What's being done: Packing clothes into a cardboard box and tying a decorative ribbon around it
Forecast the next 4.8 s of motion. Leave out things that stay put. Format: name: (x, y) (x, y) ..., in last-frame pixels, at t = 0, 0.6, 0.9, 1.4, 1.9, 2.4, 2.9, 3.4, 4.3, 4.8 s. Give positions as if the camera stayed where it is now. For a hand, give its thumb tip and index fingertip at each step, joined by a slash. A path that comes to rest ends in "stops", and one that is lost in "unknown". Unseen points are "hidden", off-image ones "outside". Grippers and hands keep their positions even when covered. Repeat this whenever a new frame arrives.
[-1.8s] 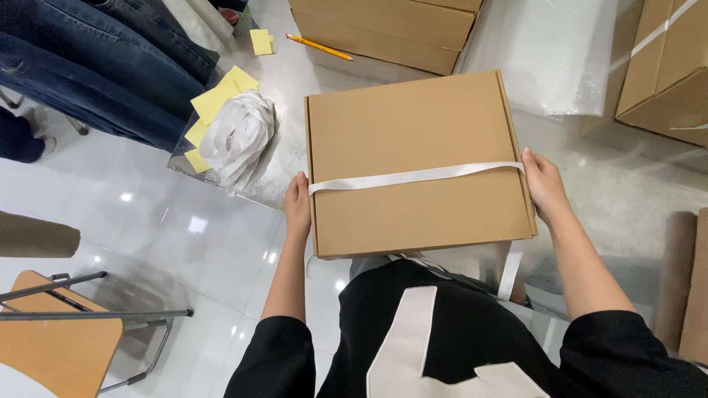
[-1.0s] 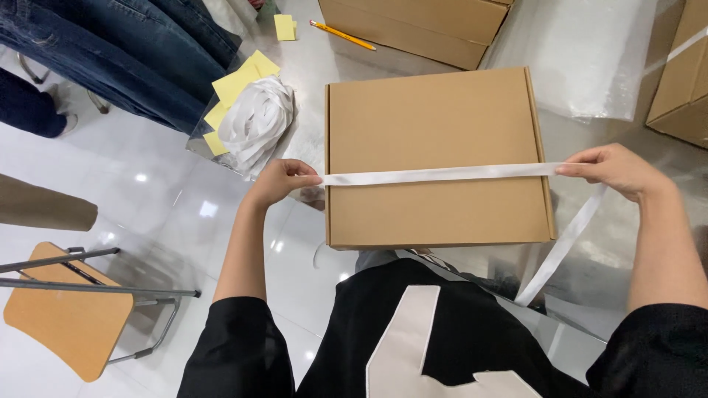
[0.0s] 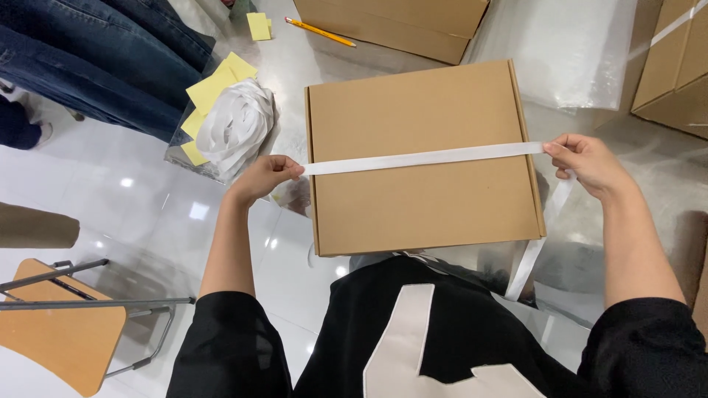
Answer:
flat brown cardboard box: (421, 159) (421, 159) (423, 166) (424, 188) (439, 228) (420, 123) (429, 126) (437, 123) stops
long white ribbon strip: (425, 158) (423, 156) (423, 160) (423, 173) (419, 173) (525, 209) (522, 212) (455, 223) (409, 183) (409, 183)
left hand: (302, 168)/(296, 179) (313, 170)/(318, 179) (311, 172)/(316, 178) (310, 186)/(318, 190) (273, 208)/(278, 213) (277, 147)/(279, 143) (273, 151)/(282, 159) (315, 176)/(322, 184) (416, 186)/(406, 183) (411, 186)/(400, 192)
right hand: (544, 146)/(550, 154) (526, 151)/(525, 159) (530, 159)/(526, 165) (522, 169)/(513, 175) (548, 189)/(554, 185) (548, 128)/(541, 136) (558, 130)/(551, 142) (493, 166)/(487, 163) (404, 178)/(402, 177) (402, 178)/(398, 183)

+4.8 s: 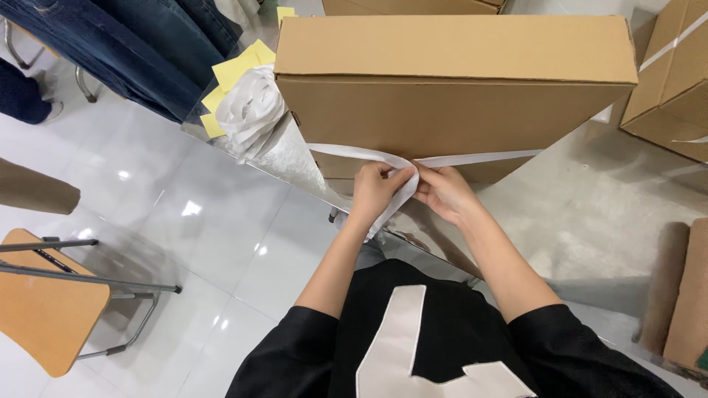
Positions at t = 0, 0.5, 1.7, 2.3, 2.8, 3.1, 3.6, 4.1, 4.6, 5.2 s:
long white ribbon strip: (413, 167) (415, 173) (413, 188) (408, 184) (410, 176) (416, 167) (411, 165) (422, 150) (415, 157) (415, 156)
left hand: (413, 171)/(402, 178) (413, 175)/(403, 181) (409, 171)/(403, 170) (406, 168)/(403, 165) (404, 168)/(401, 163) (401, 176)/(396, 175) (394, 137)/(392, 148) outside (435, 76)/(407, 71) (436, 84)/(419, 81)
right hand: (407, 159)/(403, 165) (412, 183)/(411, 190) (421, 195)/(418, 194) (423, 197)/(413, 197) (422, 186)/(422, 186) (422, 167)/(426, 167) (424, 162)/(429, 170) (432, 155)/(431, 165) stops

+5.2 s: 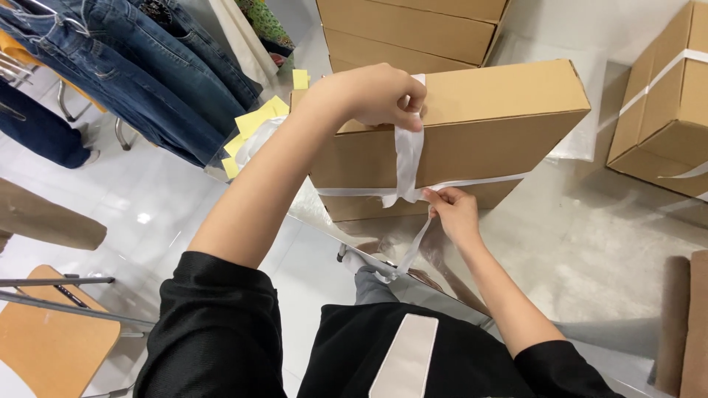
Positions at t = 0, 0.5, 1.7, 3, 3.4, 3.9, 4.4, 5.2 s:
flat brown cardboard box: (437, 137) (437, 137) (437, 137) (437, 137) (437, 137) (434, 144) (428, 126) (387, 207)
long white ribbon strip: (407, 188) (411, 192) (420, 186) (415, 184) (413, 186) (412, 189) (401, 180) (421, 158)
left hand: (416, 126)/(403, 123) (421, 8)/(427, 1) (437, 136)/(431, 127) (429, 95)/(410, 92) (425, 89)/(421, 77) (438, 158)/(428, 90) (397, 129)/(399, 48) (316, 233)/(340, 138)
right hand: (423, 190)/(425, 198) (420, 191)/(424, 198) (425, 196)/(422, 203) (406, 204)/(404, 207) (405, 203)/(400, 208) (403, 207)/(398, 210) (407, 220)/(402, 225) (449, 105)/(441, 105)

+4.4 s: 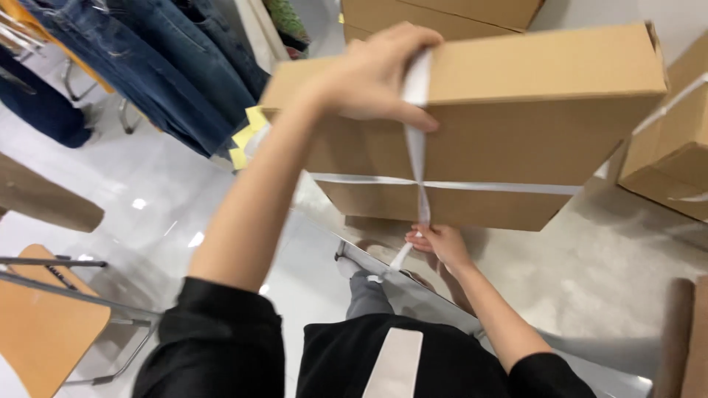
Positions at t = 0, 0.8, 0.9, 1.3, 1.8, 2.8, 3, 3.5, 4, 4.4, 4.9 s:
flat brown cardboard box: (459, 127) (416, 209) (423, 209) (437, 212) (455, 205) (456, 197) stops
long white ribbon strip: (420, 182) (450, 160) (412, 148) (436, 176) (453, 195) (473, 189) (470, 185) (468, 193) (469, 182) (479, 177) (473, 182)
left hand: (430, 128)/(439, 43) (340, 232)/(378, 132) (369, 238)/(393, 166) (405, 237)/(428, 237) (438, 265)/(451, 265) (440, 211)/(438, 202) (430, 195)/(430, 190) (433, 156)/(434, 150) (457, 153)/(460, 142) (489, 144)/(481, 141) (468, 200)/(469, 192)
right hand: (418, 224)/(412, 229) (474, 109)/(465, 108) (492, 97)/(481, 94) (527, 85)/(529, 93) (505, 167)/(520, 166) (531, 163)/(522, 149) (520, 135)/(503, 116) (495, 129)/(494, 120) (483, 118)/(486, 108) (493, 122)/(492, 103) (483, 127)/(488, 122)

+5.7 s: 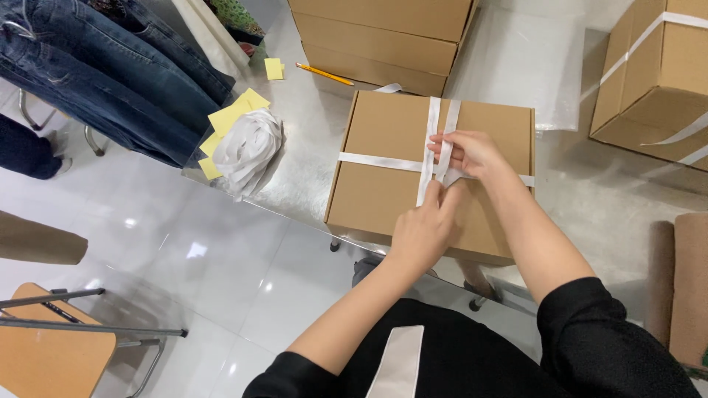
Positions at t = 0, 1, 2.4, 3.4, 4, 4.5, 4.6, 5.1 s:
long white ribbon strip: (437, 169) (430, 270) (434, 164) (417, 153) (418, 197) (413, 231) (415, 220) (429, 187)
left hand: (442, 220)/(454, 198) (401, 349)/(407, 332) (411, 156)/(409, 147) (422, 165)/(440, 181) (407, 280)/(419, 271) (383, 218)/(391, 211) (384, 207)/(391, 201) (425, 162)/(424, 142)
right hand: (441, 136)/(438, 134) (422, 356)/(405, 347) (437, 121)/(432, 117) (401, 85)/(395, 88) (416, 152)/(404, 151) (417, 205)/(405, 199) (416, 198)/(405, 193) (419, 170)/(409, 170)

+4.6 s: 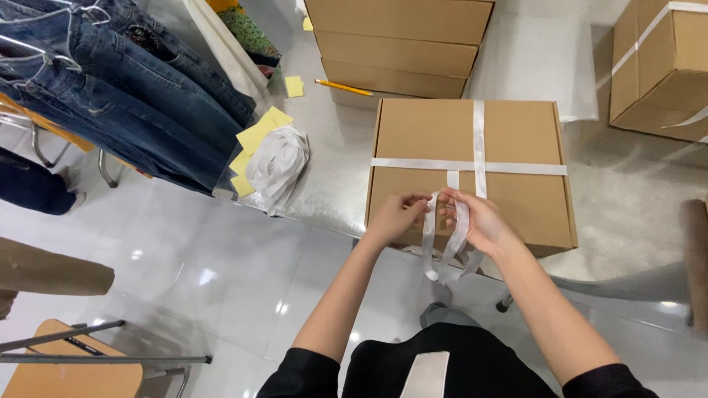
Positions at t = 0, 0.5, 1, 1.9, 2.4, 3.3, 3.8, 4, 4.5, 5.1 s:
long white ribbon strip: (461, 212) (464, 186) (474, 161) (485, 163) (478, 162) (467, 165) (466, 169) (467, 170) (464, 176) (462, 177)
left hand: (425, 204)/(431, 198) (454, 160)/(451, 141) (480, 79)/(478, 81) (495, 67)/(490, 79) (474, 143)/(458, 133) (457, 176)/(464, 183) (452, 189)/(445, 179) (471, 183)/(468, 189) (456, 186)/(455, 171) (454, 185)/(444, 164)
right hand: (455, 193)/(442, 190) (454, 166)/(443, 167) (466, 122)/(461, 128) (497, 93)/(491, 88) (458, 87)/(459, 95) (452, 72)/(448, 82) (462, 85)/(462, 80) (504, 104)/(482, 98) (484, 112)/(477, 102) (482, 106)/(475, 105)

